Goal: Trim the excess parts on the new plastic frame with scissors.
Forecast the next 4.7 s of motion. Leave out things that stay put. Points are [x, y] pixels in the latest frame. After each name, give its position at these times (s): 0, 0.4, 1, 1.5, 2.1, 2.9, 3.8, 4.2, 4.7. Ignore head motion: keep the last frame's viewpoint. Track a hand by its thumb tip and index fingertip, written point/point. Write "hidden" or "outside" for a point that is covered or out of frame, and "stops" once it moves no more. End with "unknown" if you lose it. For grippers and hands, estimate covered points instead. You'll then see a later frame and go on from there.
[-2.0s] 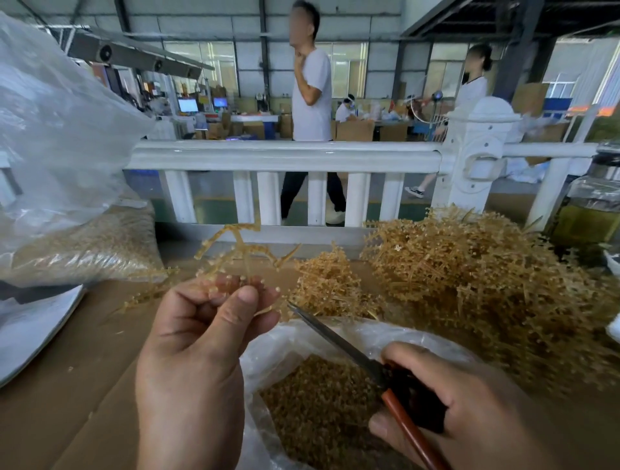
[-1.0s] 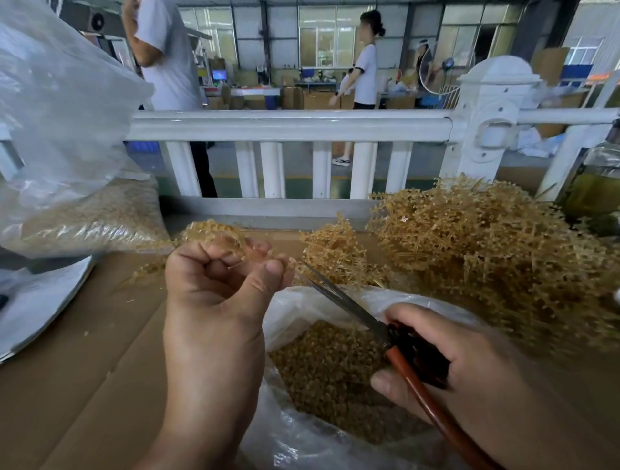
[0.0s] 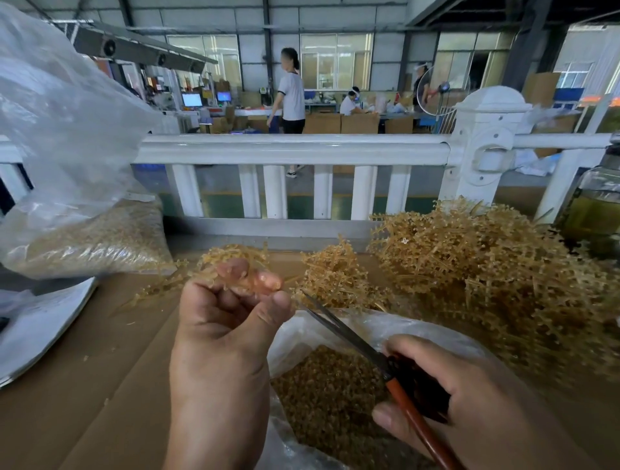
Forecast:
red-handled scissors: [389, 374] [389, 380] [393, 379] [395, 382] [397, 376] [402, 369] [410, 368] [405, 375] [406, 374]
amber branched plastic frame: [240, 267] [240, 265] [243, 264] [245, 265] [247, 271] [259, 272] [271, 279] [275, 282] [276, 281]
left hand: [285, 299]/[255, 277] [289, 300]/[256, 271] [288, 297]/[257, 273] [289, 303]/[259, 277] [288, 304]/[258, 278] [285, 300]/[260, 272] [312, 317]/[284, 277] [306, 318]/[288, 279] [320, 320]/[289, 284]
right hand: [385, 430]/[369, 340] [374, 433]/[366, 340] [367, 430]/[367, 346] [373, 429]/[376, 360] [388, 432]/[373, 342] [388, 423]/[376, 328] [411, 431]/[379, 324] [397, 430]/[377, 337] [395, 437]/[382, 338]

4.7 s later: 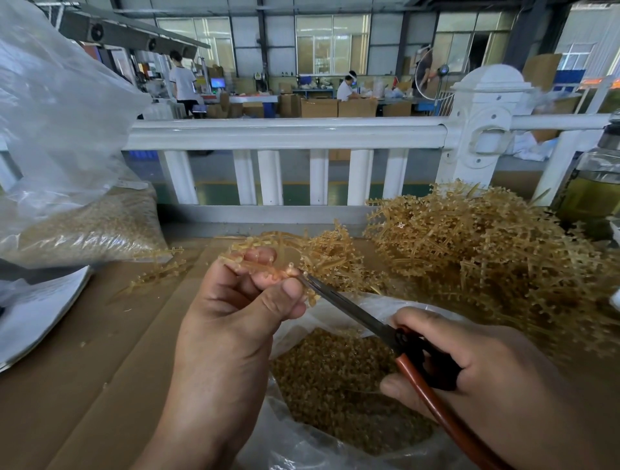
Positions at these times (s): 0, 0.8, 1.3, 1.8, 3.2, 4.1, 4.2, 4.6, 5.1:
red-handled scissors: [400, 348] [405, 347] [415, 353] [409, 348] [396, 347] [399, 351] [399, 351] [396, 354] [396, 344]
amber branched plastic frame: [269, 260] [272, 259] [278, 261] [276, 259] [296, 250] [298, 251] [298, 251] [291, 256] [294, 264]
left hand: [314, 297]/[283, 262] [307, 294]/[283, 274] [312, 302]/[286, 287] [306, 296]/[284, 283] [301, 290]/[295, 291] [303, 292]/[297, 293] [302, 292]/[298, 293] [298, 292]/[288, 296] [312, 288]/[313, 279]
right hand: [388, 407]/[377, 315] [404, 406]/[379, 316] [415, 417]/[381, 314] [412, 409]/[388, 316] [389, 402]/[377, 321] [388, 398]/[377, 328] [388, 400]/[376, 333] [391, 403]/[374, 334] [379, 392]/[370, 325]

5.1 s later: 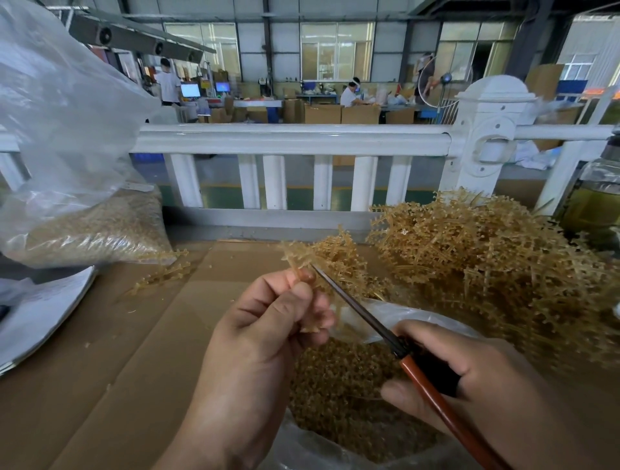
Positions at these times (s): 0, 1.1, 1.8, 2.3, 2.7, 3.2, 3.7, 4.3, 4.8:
red-handled scissors: [402, 352] [399, 362] [396, 363] [391, 359] [392, 355] stops
amber branched plastic frame: [302, 270] [293, 274] [296, 277] [291, 273] [297, 276] [303, 279] [303, 280] [301, 280] [309, 289]
left hand: [319, 294]/[320, 285] [296, 302]/[297, 309] [302, 299]/[296, 307] [295, 295]/[289, 301] [299, 298]/[300, 299] [309, 299]/[307, 307] [308, 300]/[305, 306] [307, 297]/[305, 303] [314, 308]/[310, 311]
right hand: [387, 400]/[375, 332] [402, 426]/[369, 328] [377, 404]/[376, 326] [377, 405]/[377, 327] [374, 402]/[378, 331] [383, 405]/[383, 330] [377, 398]/[388, 343] [374, 399]/[390, 354] [377, 406]/[379, 341]

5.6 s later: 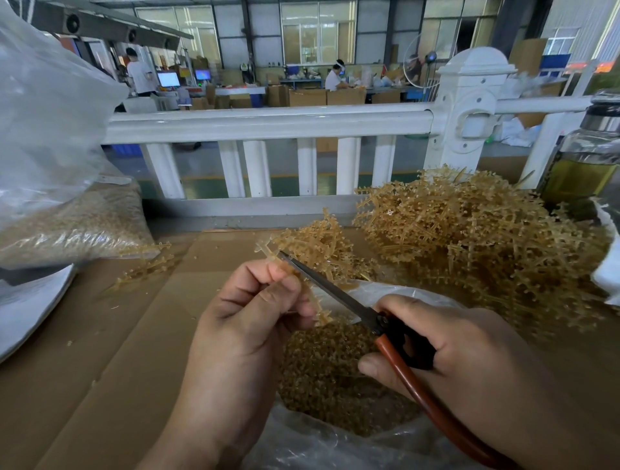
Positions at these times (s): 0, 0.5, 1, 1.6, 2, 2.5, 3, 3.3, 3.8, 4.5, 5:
red-handled scissors: [379, 329] [378, 332] [376, 333] [379, 332] [382, 331] [378, 332] [378, 331] [379, 331] [382, 330] [393, 318] [431, 277]
amber branched plastic frame: [289, 270] [292, 281] [292, 280] [298, 283] [304, 282] [300, 281] [303, 283] [310, 287] [313, 286] [316, 282] [332, 285]
left hand: [308, 293]/[294, 292] [275, 270]/[290, 289] [270, 271]/[285, 292] [278, 269]/[291, 289] [285, 274]/[300, 290] [281, 275]/[295, 289] [283, 277]/[295, 288] [289, 279]/[301, 287] [292, 280]/[304, 290] [294, 269]/[297, 286] [272, 266]/[300, 279]
right hand: [361, 374]/[369, 322] [357, 378]/[375, 337] [354, 375]/[368, 335] [362, 380]/[361, 321] [361, 374]/[372, 332] [356, 373]/[363, 325] [359, 379]/[360, 324] [357, 381]/[362, 329] [364, 376]/[364, 330] [373, 367]/[358, 308] [420, 292]/[382, 284]

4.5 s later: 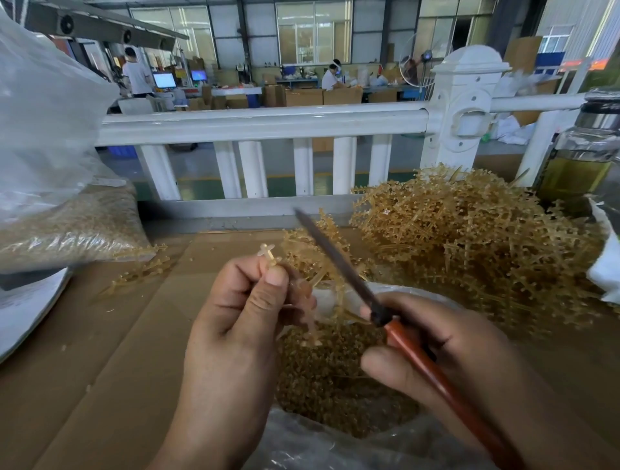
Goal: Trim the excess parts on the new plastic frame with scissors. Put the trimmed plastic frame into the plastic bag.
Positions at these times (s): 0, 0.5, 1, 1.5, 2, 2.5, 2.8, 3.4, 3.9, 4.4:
red-handled scissors: [386, 318] [423, 277] [434, 272] [422, 274] [417, 276] [451, 259] [448, 261] [441, 263] [438, 266] [436, 268]
amber branched plastic frame: [310, 283] [326, 285] [331, 291] [140, 246] [104, 306] stops
open clear plastic bag of small amber pieces: [326, 374] [326, 374] [326, 374] [326, 374] [326, 374] [326, 374] [326, 374] [326, 374] [326, 374] [342, 373]
left hand: [287, 270]/[290, 287] [266, 268]/[294, 280] [279, 279]/[303, 285] [136, 259]/[146, 246] [214, 277]/[217, 271] [305, 266]/[288, 255] [314, 256]/[314, 229] [321, 246]/[313, 227] [323, 256]/[303, 243] [340, 292]/[345, 286]
right hand: [365, 367]/[352, 308] [412, 292]/[376, 284] [420, 297]/[387, 263] [415, 299]/[383, 263] [407, 299]/[380, 265] [424, 273]/[407, 289] [425, 269]/[407, 301] [416, 273]/[410, 311] [409, 271]/[407, 312] [409, 281]/[401, 309]

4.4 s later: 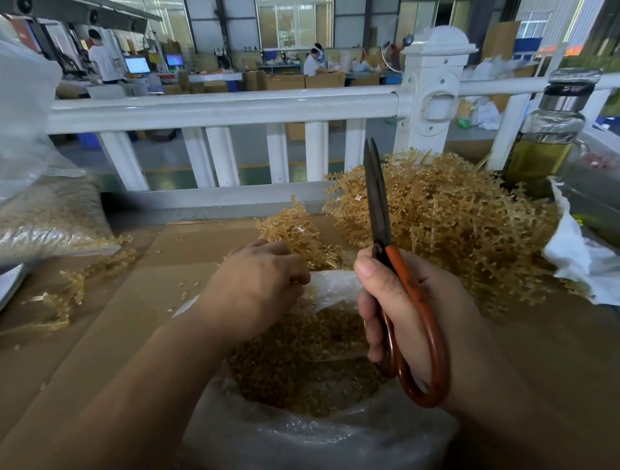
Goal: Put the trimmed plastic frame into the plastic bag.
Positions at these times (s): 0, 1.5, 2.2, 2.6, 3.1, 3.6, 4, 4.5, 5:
red-handled scissors: [385, 252] [386, 254] [409, 232] [430, 230] [415, 232] [376, 258] [383, 252] [375, 256] [364, 262]
open clear plastic bag of small amber pieces: [305, 359] [302, 356] [314, 344] [305, 353] [304, 353] [307, 357] [303, 353] [301, 343] [294, 345]
left hand: [305, 280]/[311, 273] [259, 264]/[256, 251] [291, 248]/[285, 232] [370, 421]/[364, 365] [325, 300]/[325, 240] [310, 348]/[309, 329] [283, 229]/[282, 228] [277, 229]/[257, 236] [265, 223]/[260, 228]
right hand: [356, 265]/[354, 294] [352, 265]/[355, 259] [370, 256]/[383, 219] [398, 243]/[392, 243] [372, 246]/[383, 221] [341, 282]/[344, 250] [353, 280]/[354, 245] [344, 282]/[348, 255] [329, 286]/[340, 258]

